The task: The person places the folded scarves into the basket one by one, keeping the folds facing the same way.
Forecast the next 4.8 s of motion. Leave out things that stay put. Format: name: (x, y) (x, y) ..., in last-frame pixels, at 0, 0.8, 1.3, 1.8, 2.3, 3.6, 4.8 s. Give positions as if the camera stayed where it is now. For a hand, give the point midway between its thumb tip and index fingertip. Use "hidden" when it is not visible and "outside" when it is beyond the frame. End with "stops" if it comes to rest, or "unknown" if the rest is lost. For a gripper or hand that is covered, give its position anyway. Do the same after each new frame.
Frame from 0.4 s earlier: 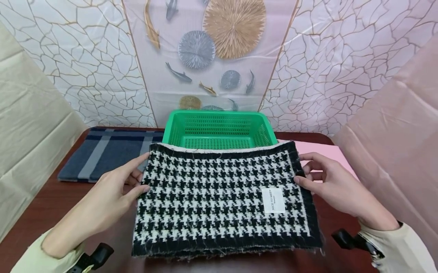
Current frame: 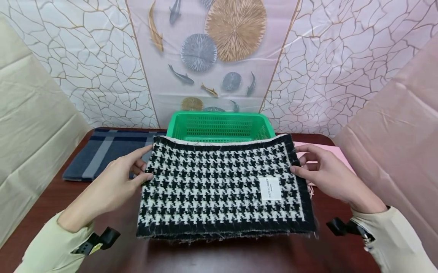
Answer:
black and white houndstooth scarf: (224, 186) (224, 185) (224, 183) (225, 180) (224, 170) (222, 159) (221, 162)
left hand: (159, 158) (159, 158) (158, 158) (159, 157) (160, 149) (166, 140) (175, 144)
right hand: (292, 159) (293, 157) (293, 157) (294, 156) (290, 147) (283, 136) (274, 141)

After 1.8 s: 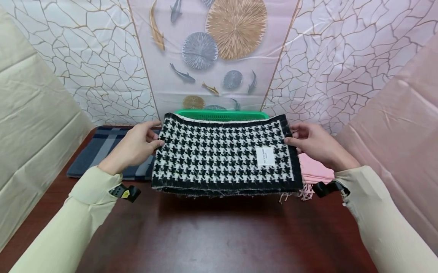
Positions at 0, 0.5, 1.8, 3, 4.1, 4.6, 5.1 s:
black and white houndstooth scarf: (226, 153) (225, 146) (225, 138) (224, 142) (223, 148) stops
left hand: (169, 131) (171, 125) (176, 119) (183, 125) (186, 131) (193, 133) (209, 134)
right hand: (288, 134) (285, 127) (280, 119) (272, 125) (268, 128) (268, 128) (248, 132)

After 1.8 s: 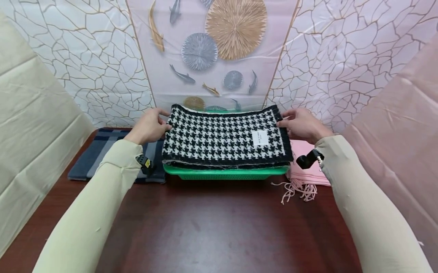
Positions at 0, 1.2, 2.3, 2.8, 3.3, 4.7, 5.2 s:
black and white houndstooth scarf: (225, 139) (225, 143) (224, 149) (225, 150) stops
left hand: (176, 120) (184, 126) (186, 132) (193, 134) (210, 135) (214, 135) (220, 141)
right hand: (281, 119) (273, 125) (269, 128) (269, 128) (249, 132) (241, 133) (233, 135)

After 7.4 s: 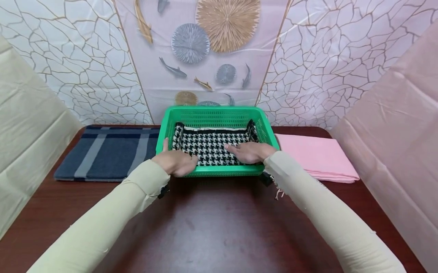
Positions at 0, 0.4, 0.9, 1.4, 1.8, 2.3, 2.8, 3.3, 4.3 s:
left hand: (200, 157) (203, 163) (216, 164) (219, 161) (220, 160) (222, 159) (235, 157) (260, 154) (310, 154)

